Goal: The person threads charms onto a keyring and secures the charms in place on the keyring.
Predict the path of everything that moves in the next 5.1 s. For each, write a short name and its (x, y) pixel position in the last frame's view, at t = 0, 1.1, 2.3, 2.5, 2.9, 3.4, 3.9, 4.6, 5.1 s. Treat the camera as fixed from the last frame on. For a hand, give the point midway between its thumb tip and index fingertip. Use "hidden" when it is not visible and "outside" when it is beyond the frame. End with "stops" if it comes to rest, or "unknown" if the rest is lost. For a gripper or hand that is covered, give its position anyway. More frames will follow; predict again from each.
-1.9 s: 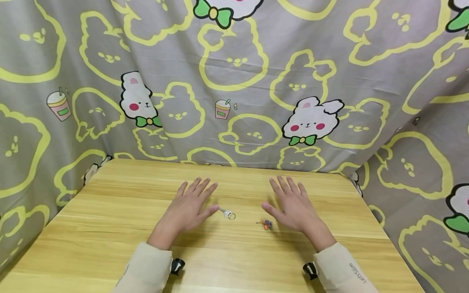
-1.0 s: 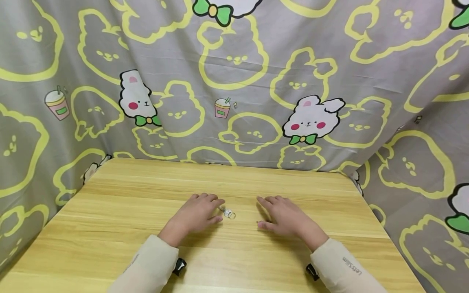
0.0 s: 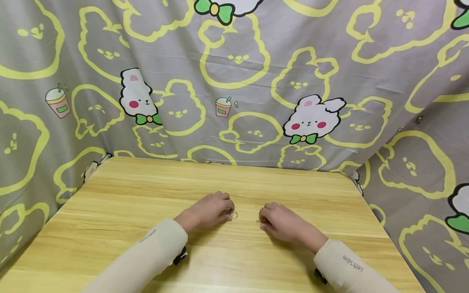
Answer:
silver key on keyring: (232, 214) (231, 211) (238, 198) (239, 197) (239, 191) (240, 186) (243, 188) stops
blue and orange charm: hidden hidden (257, 208) (255, 207) (255, 200) (257, 196) stops
left hand: (232, 218) (233, 215) (242, 197) (243, 194) (245, 185) (245, 178) (246, 181) stops
right hand: (262, 226) (263, 210) (255, 200) (253, 198) (252, 191) (253, 186) stops

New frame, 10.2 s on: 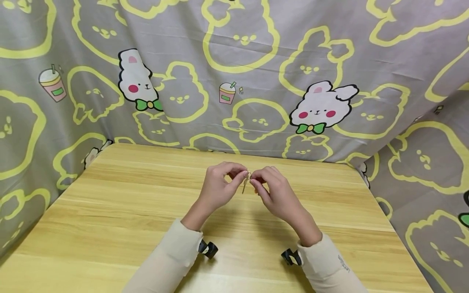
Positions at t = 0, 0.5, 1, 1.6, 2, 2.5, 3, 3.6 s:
silver key on keyring: (245, 183) (246, 182) (244, 183) (243, 181) (246, 180) (245, 194) (246, 214) (243, 209)
blue and orange charm: (256, 191) (257, 191) (258, 190) (253, 192) (252, 193) (251, 201) (252, 218) (252, 215)
left hand: (248, 174) (248, 174) (249, 173) (248, 173) (249, 172) (247, 186) (248, 205) (240, 202)
right hand: (251, 183) (252, 181) (253, 182) (251, 183) (250, 183) (251, 197) (255, 212) (253, 210)

